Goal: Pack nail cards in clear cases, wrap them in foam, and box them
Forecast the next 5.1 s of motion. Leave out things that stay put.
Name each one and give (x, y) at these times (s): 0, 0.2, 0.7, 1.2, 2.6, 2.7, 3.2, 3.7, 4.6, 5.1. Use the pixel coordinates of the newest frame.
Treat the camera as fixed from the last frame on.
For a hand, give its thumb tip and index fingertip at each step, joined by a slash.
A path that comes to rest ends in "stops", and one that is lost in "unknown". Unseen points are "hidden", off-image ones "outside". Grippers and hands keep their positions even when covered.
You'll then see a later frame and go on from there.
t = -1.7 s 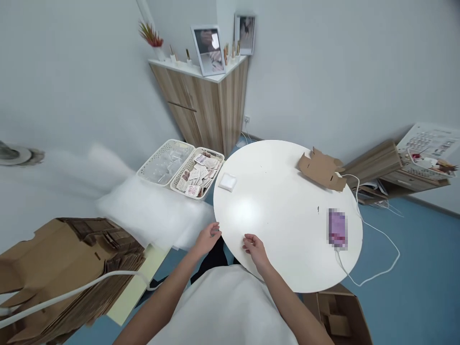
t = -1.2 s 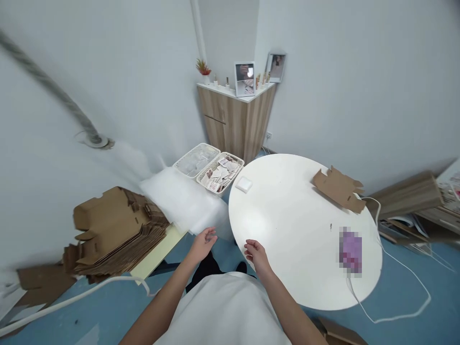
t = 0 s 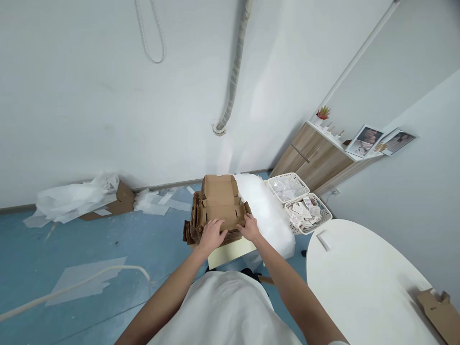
brown cardboard mailer box: (221, 204) (220, 204) (222, 204) (225, 203) (253, 216) (264, 220) (378, 291) outside (380, 324) (384, 326)
left hand: (225, 231)/(225, 223) (226, 231)/(224, 221) (231, 234)/(227, 222) (230, 230)/(233, 227) (250, 246)/(253, 238) (257, 248)/(250, 228) (339, 296)/(324, 274) (349, 321)/(338, 296) (342, 315)/(344, 290) (355, 316)/(359, 322)
right hand: (237, 227)/(241, 216) (242, 218)/(244, 210) (247, 217)/(247, 210) (254, 216)/(255, 208) (272, 236)/(270, 233) (283, 239)/(280, 235) outside/(383, 336) outside outside outside

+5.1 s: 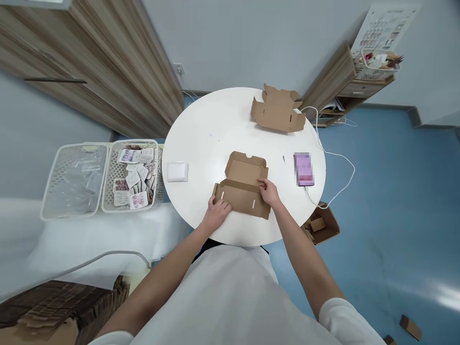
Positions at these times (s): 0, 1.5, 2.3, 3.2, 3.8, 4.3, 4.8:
brown cardboard mailer box: (243, 187) (238, 191) (234, 202) stops
left hand: (227, 209)/(231, 209) (214, 216)/(212, 203) (223, 224)/(216, 211) (216, 223)/(209, 205) (222, 230)/(219, 197) (224, 229)/(220, 198) (227, 232)/(220, 199)
right hand: (261, 188)/(258, 181) (252, 213)/(244, 192) (245, 226)/(239, 204) (239, 232)/(237, 206) (241, 227)/(236, 203) (259, 220)/(262, 206) (249, 213)/(252, 209)

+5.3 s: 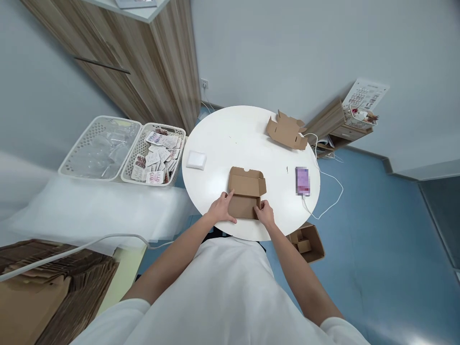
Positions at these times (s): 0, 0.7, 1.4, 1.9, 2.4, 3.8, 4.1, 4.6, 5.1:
brown cardboard mailer box: (245, 194) (252, 192) (257, 183) (257, 183) (257, 183) (257, 183) (257, 183) (256, 182) (256, 179)
white foam-wrapped case: (196, 160) (196, 160) (196, 160) (195, 161) (200, 164) (260, 193) (263, 191) stops
left hand: (236, 224)/(234, 191) (238, 211)/(232, 201) (228, 201)/(221, 194) (197, 165)/(185, 156) (195, 169)/(193, 161) (251, 203)/(248, 190) (242, 182)/(235, 175) (241, 166)/(242, 171) (231, 167)/(240, 174)
right hand: (257, 208)/(260, 207) (265, 210)/(264, 207) (274, 207)/(277, 203) (216, 169)/(218, 167) (206, 171)/(209, 166) (260, 205)/(256, 197) (275, 195)/(276, 189) (278, 171)/(270, 174) (276, 186)/(272, 175)

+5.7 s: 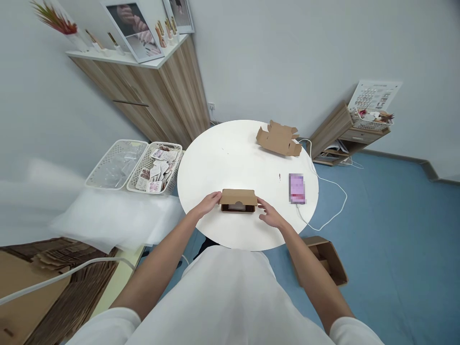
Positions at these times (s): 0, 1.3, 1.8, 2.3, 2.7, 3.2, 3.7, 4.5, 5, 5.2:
left hand: (221, 193)/(223, 194) (227, 211)/(222, 198) (230, 214)/(224, 196) (225, 194)/(223, 185) (224, 195)/(223, 189) (225, 195)/(224, 186) (227, 200)/(224, 189) (228, 207)/(228, 199) (227, 212)/(220, 205) (230, 215)/(225, 207)
right hand: (263, 217)/(257, 196) (253, 221)/(251, 205) (253, 215)/(253, 201) (259, 190)/(254, 188) (255, 191)/(252, 189) (255, 193)/(252, 190) (255, 200)/(254, 193) (257, 207)/(258, 198) (255, 218)/(260, 211) (254, 215)/(258, 211)

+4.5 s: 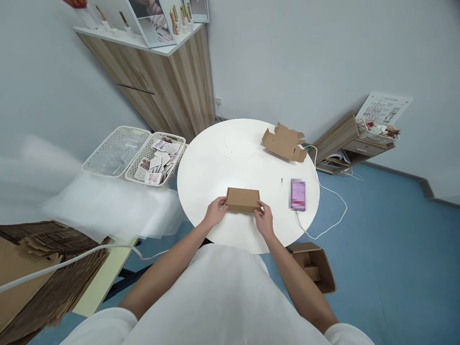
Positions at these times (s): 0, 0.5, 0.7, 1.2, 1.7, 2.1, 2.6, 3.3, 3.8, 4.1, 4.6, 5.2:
brown cardboard mailer box: (243, 200) (238, 207) (240, 208) (241, 209) (241, 214) (239, 211) (309, 243) (390, 320) hidden hidden hidden hidden
left hand: (227, 207)/(227, 199) (225, 212)/(219, 204) (228, 215)/(224, 206) (227, 216)/(225, 206) (223, 221)/(225, 207) (227, 217)/(225, 206) (298, 251)/(294, 233) (350, 311)/(354, 292) (294, 249)/(294, 238) (221, 230)/(221, 221) (179, 223)/(181, 218) (143, 191)/(142, 186)
right hand: (257, 211)/(259, 201) (253, 221)/(258, 214) (252, 218)/(257, 213) (250, 220)/(255, 214) (249, 224)/(254, 218) (250, 223)/(256, 212) (325, 268)/(325, 263) (364, 343)/(370, 340) (318, 262)/(314, 253) (258, 230)/(260, 221) (210, 215)/(209, 211) (179, 193)/(177, 186)

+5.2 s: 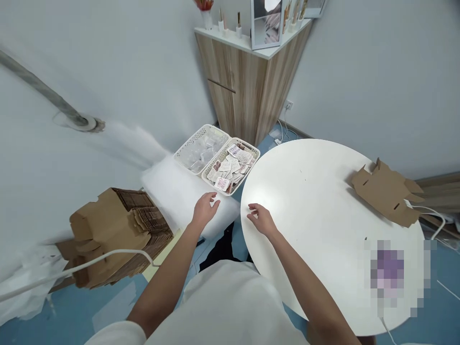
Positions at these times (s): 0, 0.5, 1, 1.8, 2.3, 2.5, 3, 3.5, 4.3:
pink nail card: (222, 183) (221, 185) (222, 185) (245, 197) (294, 249) (311, 266) (323, 286) (297, 260) (256, 211)
left hand: (218, 201)/(218, 194) (212, 181)/(216, 175) (218, 181)/(222, 179) (238, 196)/(239, 196) (288, 258)/(288, 249) (303, 280)/(301, 251) (317, 295)/(323, 276) (290, 267)/(293, 248) (253, 217)/(255, 205)
right hand: (249, 215)/(248, 205) (226, 188)/(224, 182) (227, 183)/(222, 175) (246, 206)/(255, 198) (293, 267)/(308, 249) (314, 290)/(327, 271) (326, 308)/(335, 285) (303, 279)/(307, 261) (254, 222)/(263, 210)

